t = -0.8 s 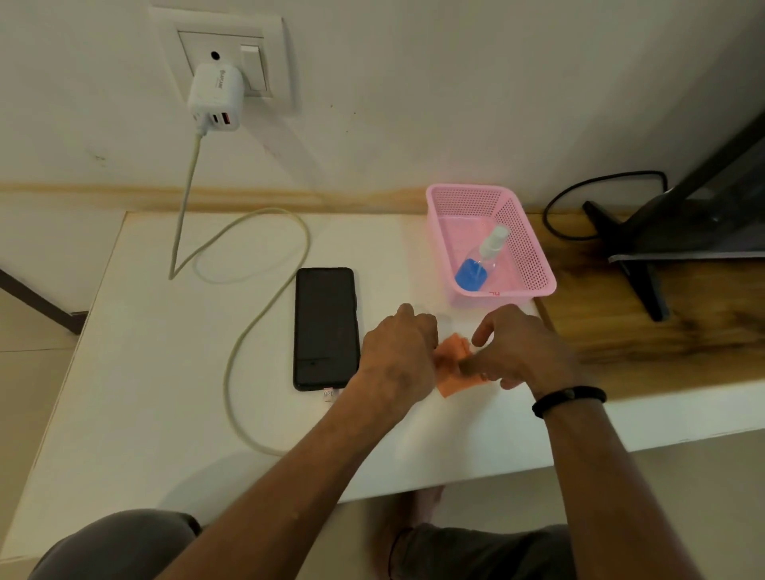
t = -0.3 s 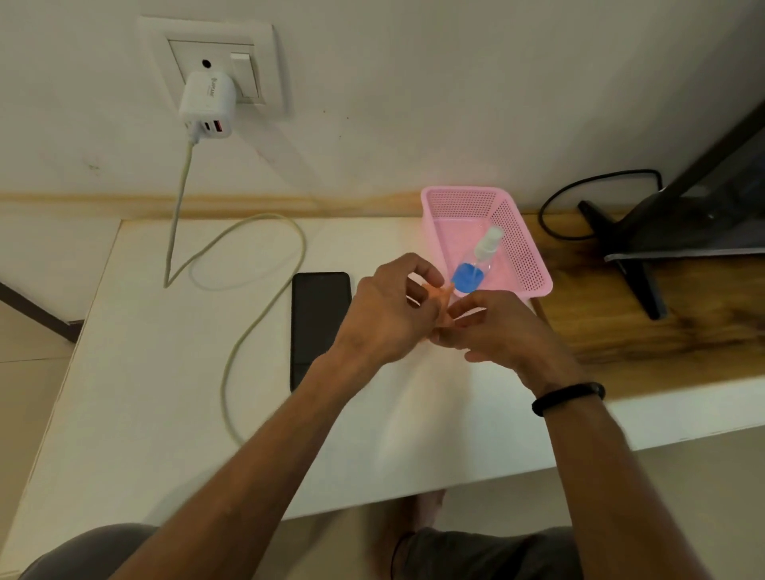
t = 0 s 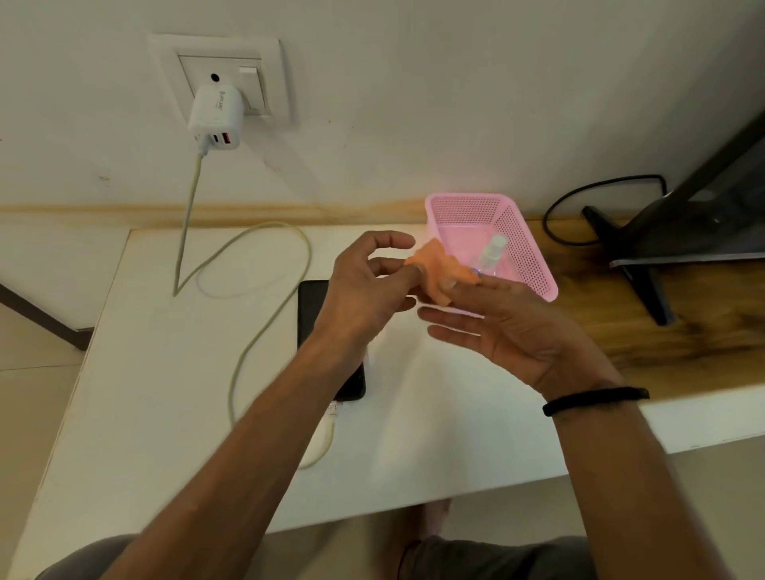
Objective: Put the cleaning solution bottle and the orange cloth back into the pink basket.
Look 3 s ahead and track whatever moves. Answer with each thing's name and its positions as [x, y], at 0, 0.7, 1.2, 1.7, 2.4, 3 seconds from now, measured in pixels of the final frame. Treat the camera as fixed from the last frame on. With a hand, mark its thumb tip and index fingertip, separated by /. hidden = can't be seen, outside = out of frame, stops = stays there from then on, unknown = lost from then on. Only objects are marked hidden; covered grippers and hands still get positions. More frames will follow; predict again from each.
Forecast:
orange cloth: [440, 269] [543, 244] [498, 270] [503, 283] [493, 279] [509, 278]
left hand: [422, 270]/[414, 244] [422, 249]/[410, 239] [412, 245]/[401, 237] [405, 245]/[397, 238] [407, 246]/[399, 238] [382, 240]/[377, 233]
right hand: [446, 284]/[431, 277] [556, 246]/[573, 247] [531, 233]/[499, 261] [493, 289]/[501, 261] [458, 269]/[480, 255] [475, 262]/[513, 238]

